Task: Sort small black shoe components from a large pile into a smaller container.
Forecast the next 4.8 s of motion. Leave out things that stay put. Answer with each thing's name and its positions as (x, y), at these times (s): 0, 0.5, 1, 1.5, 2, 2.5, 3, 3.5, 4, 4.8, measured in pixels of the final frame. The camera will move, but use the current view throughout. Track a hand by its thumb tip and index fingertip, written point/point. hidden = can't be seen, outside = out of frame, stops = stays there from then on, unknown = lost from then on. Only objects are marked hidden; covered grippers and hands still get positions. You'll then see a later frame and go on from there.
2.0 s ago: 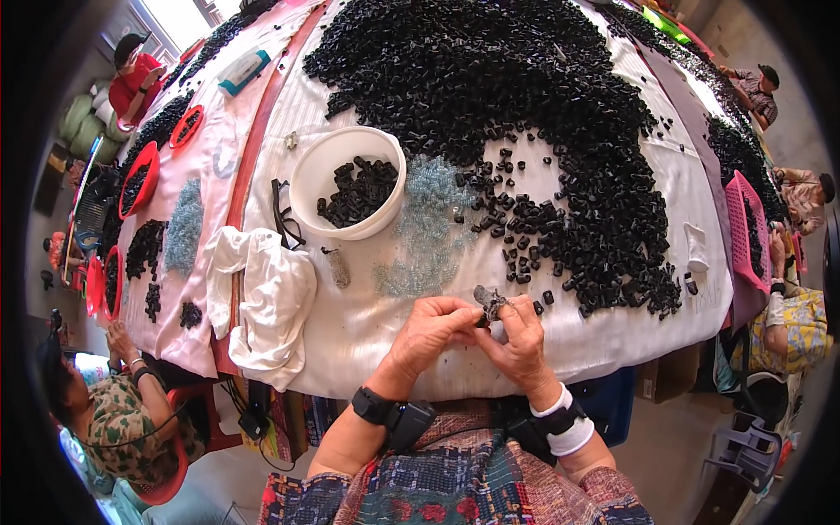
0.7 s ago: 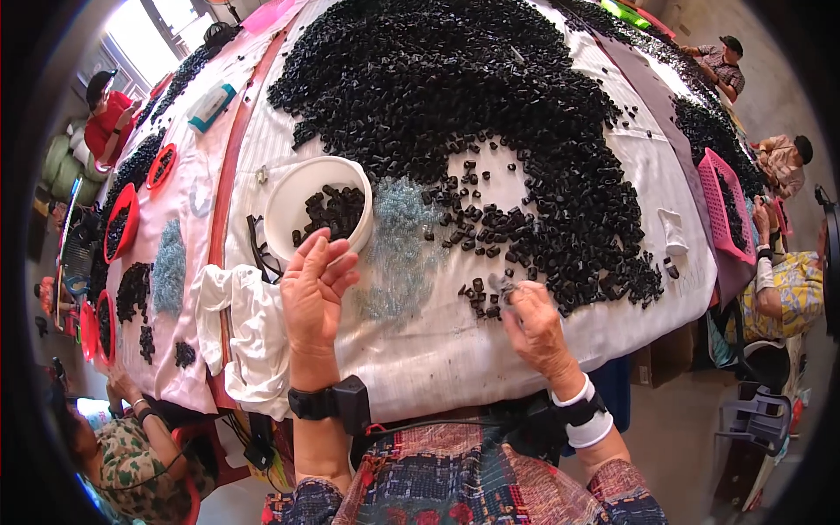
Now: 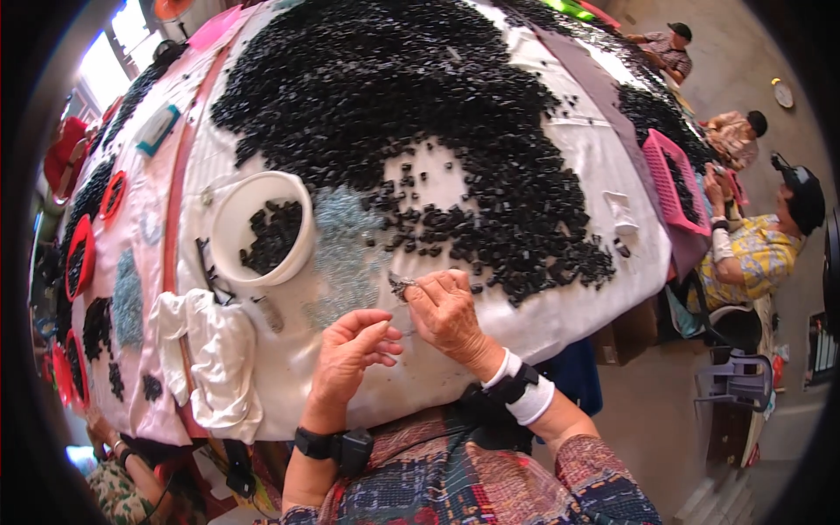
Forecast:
left hand: (380, 322)/(387, 317) (408, 327)/(413, 321) (400, 326)/(406, 321) (403, 326)/(408, 326) (411, 327)/(411, 320) (397, 323)/(398, 319) (396, 326)/(399, 321) (406, 328)/(411, 324) (360, 319)/(367, 307) (382, 336)/(381, 327)
right hand: (417, 303)/(411, 291) (597, 257)/(604, 248) (474, 306)/(472, 289) (447, 317)/(445, 294) (440, 329)/(436, 311) (454, 315)/(452, 302) (428, 325)/(430, 302) (423, 339)/(416, 318) (400, 314)/(383, 295) (403, 316)/(395, 296)

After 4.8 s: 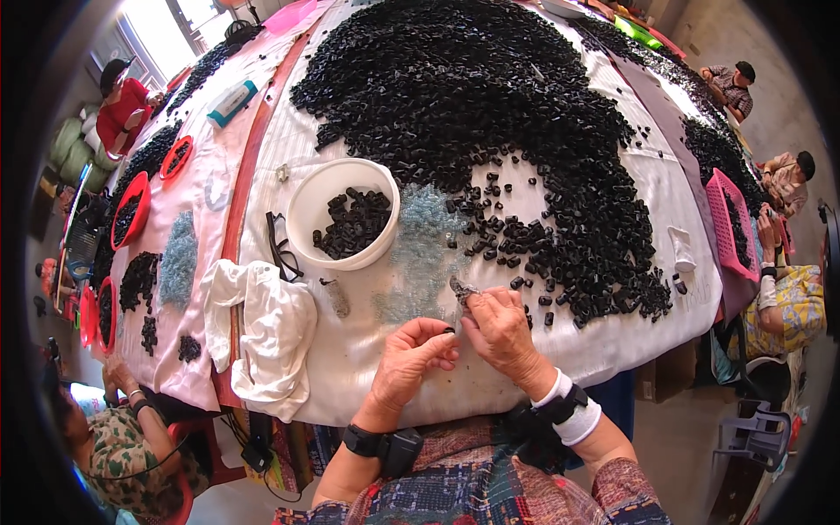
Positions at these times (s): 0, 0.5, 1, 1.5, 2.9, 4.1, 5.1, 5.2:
small black plastic component: (450, 331) (457, 330) (475, 330) (478, 334) (475, 334) (469, 332) (479, 335) (479, 335)
left hand: (447, 337)/(447, 328) (457, 338)/(454, 327) (474, 340)/(470, 330) (476, 340)/(479, 328) (474, 341)/(474, 331) (466, 341)/(467, 329) (477, 343)/(476, 332) (477, 343)/(478, 333)
right hand: (470, 321)/(466, 300) (483, 320)/(481, 305) (487, 338)/(481, 319) (494, 332)/(490, 321) (495, 336)/(496, 323) (507, 332)/(502, 317) (495, 336)/(493, 327) (495, 336)/(494, 327)

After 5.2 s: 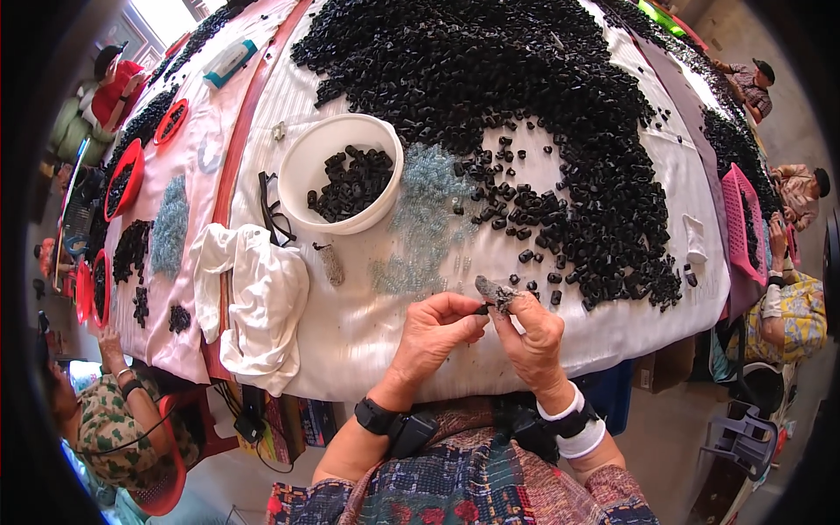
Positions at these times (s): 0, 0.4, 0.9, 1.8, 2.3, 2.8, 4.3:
left hand: (481, 319)/(482, 308) (481, 319)/(481, 310) (479, 312)/(480, 307) (478, 308)/(481, 309) (482, 308)/(483, 308) (479, 310)/(481, 309) (331, 194)/(336, 194)
right hand: (499, 312)/(500, 303) (493, 309)/(499, 298) (498, 313)/(498, 300) (476, 325)/(491, 307) (482, 321)/(494, 302) (481, 321)/(493, 310) (540, 276)/(549, 256)

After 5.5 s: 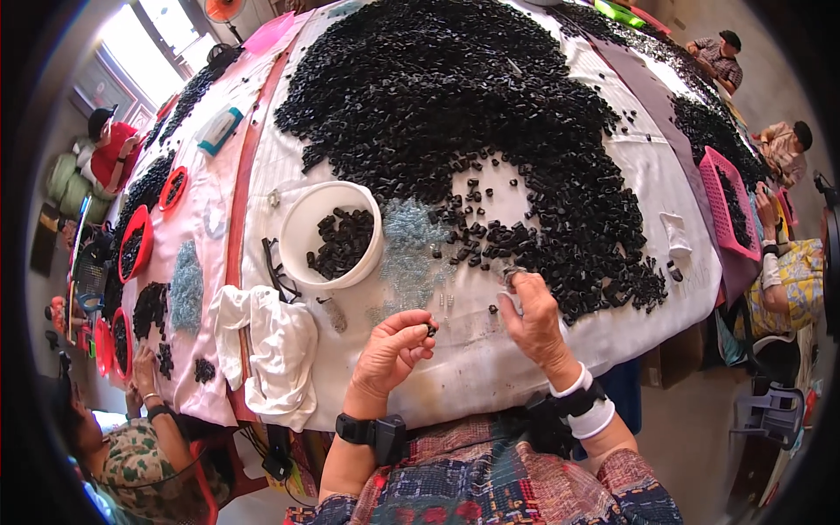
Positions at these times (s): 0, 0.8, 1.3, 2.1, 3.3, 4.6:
small black plastic component: (430, 329) (434, 332) (441, 336) (436, 334) (462, 332) (469, 338)
left hand: (421, 329)/(425, 316) (425, 336)/(429, 324) (432, 338)/(433, 326) (429, 339)/(430, 329) (461, 339)/(460, 328) (465, 346)/(465, 336)
right hand: (500, 300)/(501, 283) (490, 315)/(489, 299) (480, 312)/(474, 294) (470, 313)/(459, 299) (476, 328)/(471, 317) (531, 295)/(527, 282)

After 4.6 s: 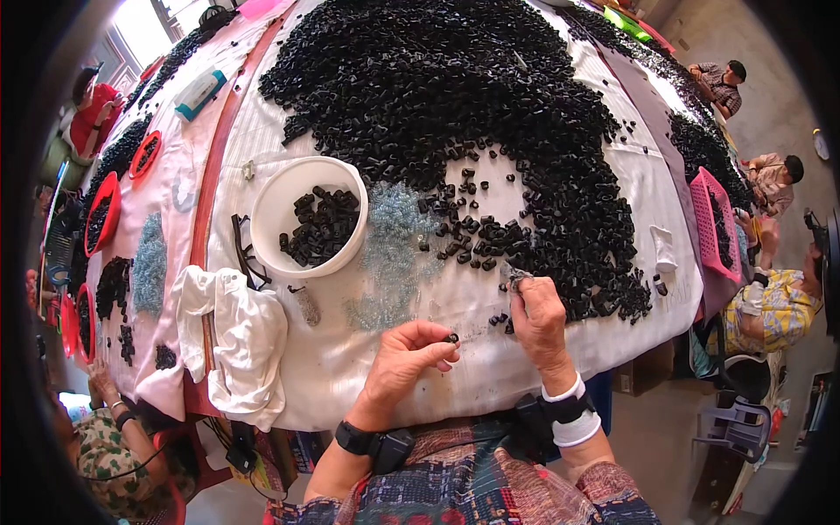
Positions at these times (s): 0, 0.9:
right hand: (518, 297)/(516, 283) (489, 309)/(493, 293)

